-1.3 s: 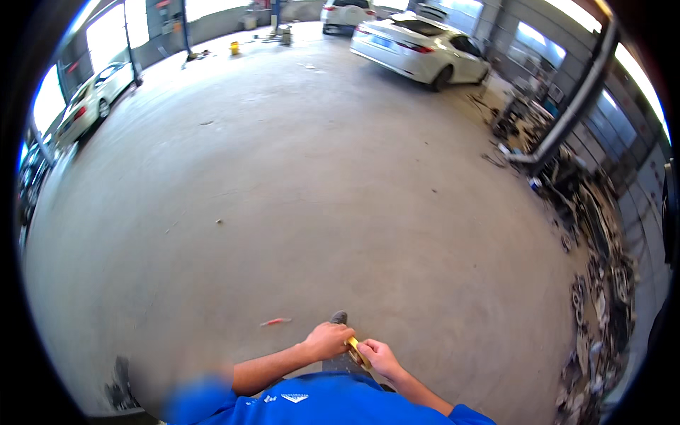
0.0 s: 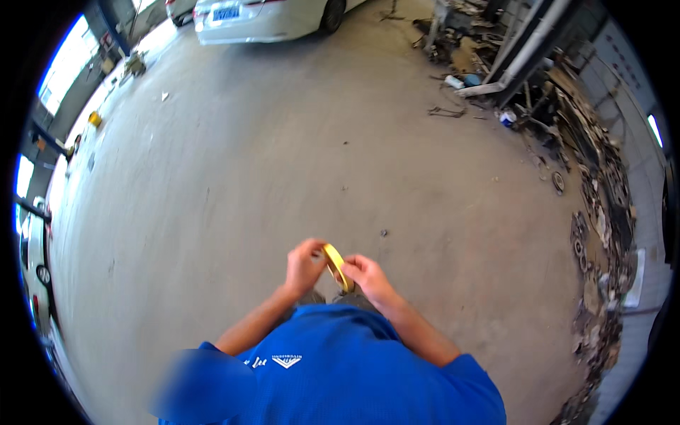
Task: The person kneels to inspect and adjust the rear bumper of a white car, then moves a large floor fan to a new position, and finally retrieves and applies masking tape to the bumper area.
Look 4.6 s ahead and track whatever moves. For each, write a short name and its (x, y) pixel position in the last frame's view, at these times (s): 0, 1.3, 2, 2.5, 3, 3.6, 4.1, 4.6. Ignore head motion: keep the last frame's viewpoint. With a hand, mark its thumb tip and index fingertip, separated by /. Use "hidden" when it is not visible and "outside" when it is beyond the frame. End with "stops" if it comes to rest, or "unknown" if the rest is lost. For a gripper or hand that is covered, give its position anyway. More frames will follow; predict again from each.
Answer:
yellow masking tape roll: (337, 267) (342, 23) outside outside outside outside outside outside
left hand: (326, 254)/(325, 245) (342, 26)/(340, 28) outside outside outside outside outside outside
right hand: (345, 265)/(340, 265) (349, 16)/(348, 20) outside outside outside outside outside outside

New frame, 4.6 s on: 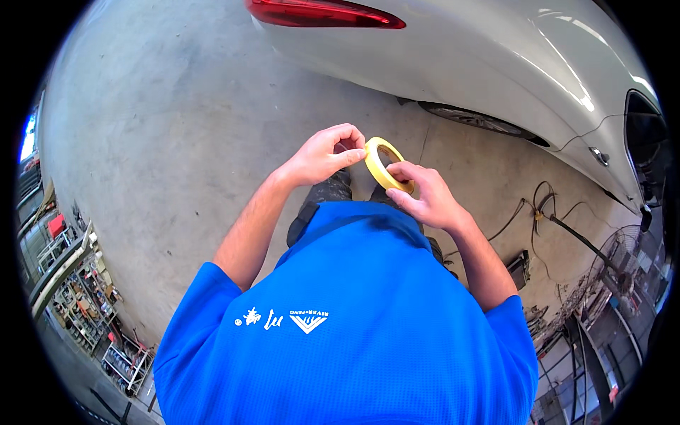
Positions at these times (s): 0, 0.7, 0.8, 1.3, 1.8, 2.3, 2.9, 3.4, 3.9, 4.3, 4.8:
yellow masking tape roll: (389, 167) (434, 226) (439, 234) (453, 254) (464, 267) (459, 226) (407, 115) (416, 110) (405, 92) stops
left hand: (364, 154)/(361, 152) (406, 244)/(406, 238) (415, 250)/(414, 245) (403, 248)/(399, 244) (431, 262)/(425, 258) (415, 259)/(406, 248) (397, 75)/(396, 77) (401, 94)/(400, 88) (392, 82)/(391, 80) (394, 85)/(392, 81) (385, 80)/(385, 77)
right hand: (393, 193)/(392, 173) (443, 257)/(435, 256) (445, 261)/(437, 261) (456, 258)/(450, 261) (465, 275)/(458, 277) (453, 234)/(448, 223) (412, 120)/(404, 104) (424, 123)/(423, 101) (415, 98)/(413, 82) (415, 96)/(413, 81) (409, 96)/(407, 83)

